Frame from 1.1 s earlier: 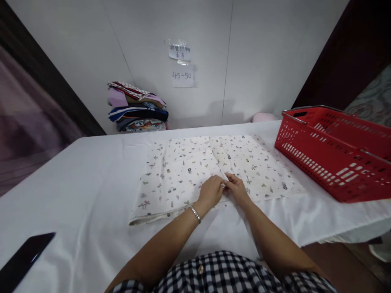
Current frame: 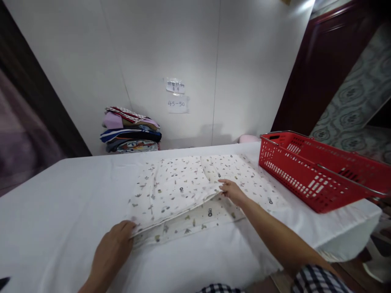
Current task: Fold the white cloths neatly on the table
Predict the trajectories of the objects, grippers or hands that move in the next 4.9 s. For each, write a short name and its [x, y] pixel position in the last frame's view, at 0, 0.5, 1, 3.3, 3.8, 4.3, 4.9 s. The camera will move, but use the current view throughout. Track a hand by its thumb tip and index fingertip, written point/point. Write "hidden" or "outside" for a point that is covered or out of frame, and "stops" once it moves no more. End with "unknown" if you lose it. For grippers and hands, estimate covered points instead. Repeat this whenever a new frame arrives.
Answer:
white patterned cloth: [202, 189] [222, 183] [215, 186] [192, 183] [167, 133] [172, 183] [174, 201]
left hand: [129, 235]/[137, 229] [173, 224]/[180, 221] [166, 225]/[169, 226] [94, 137]/[101, 133] [44, 119]/[52, 112] [79, 243]/[87, 234] [58, 281]/[73, 265]
right hand: [219, 186]/[219, 181] [282, 170]/[283, 166] [282, 189]/[282, 183] [249, 141]/[248, 139] [235, 135]/[234, 131] [229, 191]/[228, 188] [235, 209]/[234, 208]

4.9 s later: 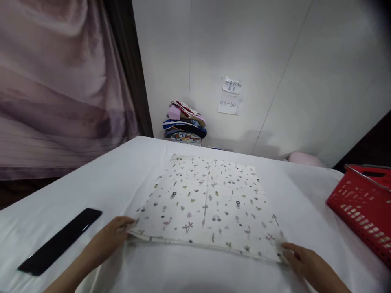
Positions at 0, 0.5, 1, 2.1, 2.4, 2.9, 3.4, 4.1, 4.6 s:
white patterned cloth: [210, 200] [208, 197] [208, 197] [209, 193] stops
left hand: [126, 230]/[134, 221] [187, 189]/[184, 179] [187, 165]/[188, 162] [193, 155]/[191, 155] [192, 156]/[191, 156] [182, 153]/[180, 155] [189, 162]/[187, 157] [184, 160]/[181, 155] [187, 163]/[182, 157]
right hand: [285, 248]/[282, 245] [228, 191]/[227, 182] [234, 165]/[233, 164] [232, 160]/[233, 161] [231, 161]/[233, 163] [242, 161]/[242, 163] [224, 168]/[224, 164] [218, 165]/[220, 161] [236, 181]/[238, 174]

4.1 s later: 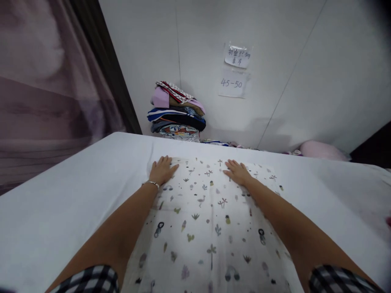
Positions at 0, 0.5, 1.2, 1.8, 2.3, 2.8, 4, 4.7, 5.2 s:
white patterned cloth: [213, 210] [213, 210] [213, 210] [213, 210] [223, 215] [224, 220] [221, 218] stops
left hand: [177, 166]/[172, 159] [180, 172]/[174, 162] [163, 234]/[163, 211] outside/[157, 288] outside outside outside outside outside
right hand: [225, 172]/[226, 164] [253, 196]/[253, 183] [279, 248]/[274, 223] outside/[273, 275] outside outside outside outside outside

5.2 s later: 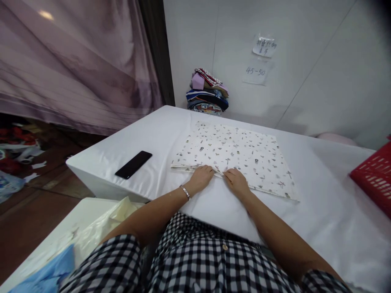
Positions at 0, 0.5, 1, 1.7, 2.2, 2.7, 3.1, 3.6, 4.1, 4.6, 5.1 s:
left hand: [211, 175]/[212, 175] [210, 171]/[214, 171] [210, 171]/[212, 173] [214, 176]/[213, 177] [215, 175]/[216, 177] [213, 175]/[217, 176] [199, 175]/[200, 177] [176, 173]/[179, 173] [172, 176]/[175, 173] [169, 172]/[174, 171] [166, 171]/[169, 169]

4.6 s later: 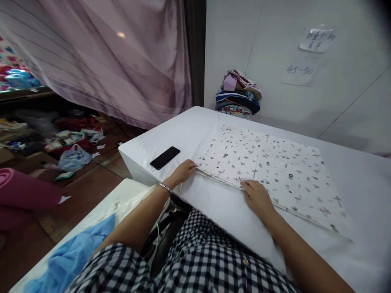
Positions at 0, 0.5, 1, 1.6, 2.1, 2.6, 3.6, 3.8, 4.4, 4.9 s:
white patterned cloth: [261, 167] [262, 167] [258, 160] [253, 157] stops
left hand: [194, 168]/[199, 169] [191, 168]/[195, 166] [192, 166]/[192, 165] [220, 175]/[221, 176] [228, 181]/[227, 176] stops
right hand: [248, 191]/[240, 185] [248, 191]/[240, 185] [245, 187]/[239, 183] [305, 213]/[299, 204] [341, 223]/[345, 230] [348, 215]/[349, 221] [341, 215]/[356, 226] [337, 220]/[355, 234] [338, 223]/[349, 229] [352, 220]/[357, 225]

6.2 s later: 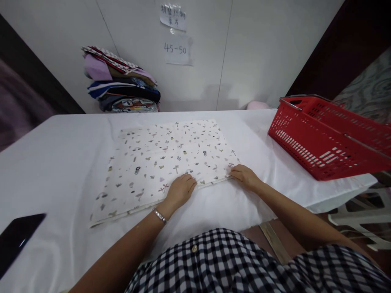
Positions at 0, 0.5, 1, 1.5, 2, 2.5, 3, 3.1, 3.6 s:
left hand: [196, 184]/[196, 186] [195, 189]/[199, 185] [197, 187]/[196, 187] [200, 185]/[199, 184] [198, 185]/[197, 185] [192, 178]/[194, 180] [194, 185]/[195, 187] [192, 185]/[195, 185] [188, 188]/[194, 187]

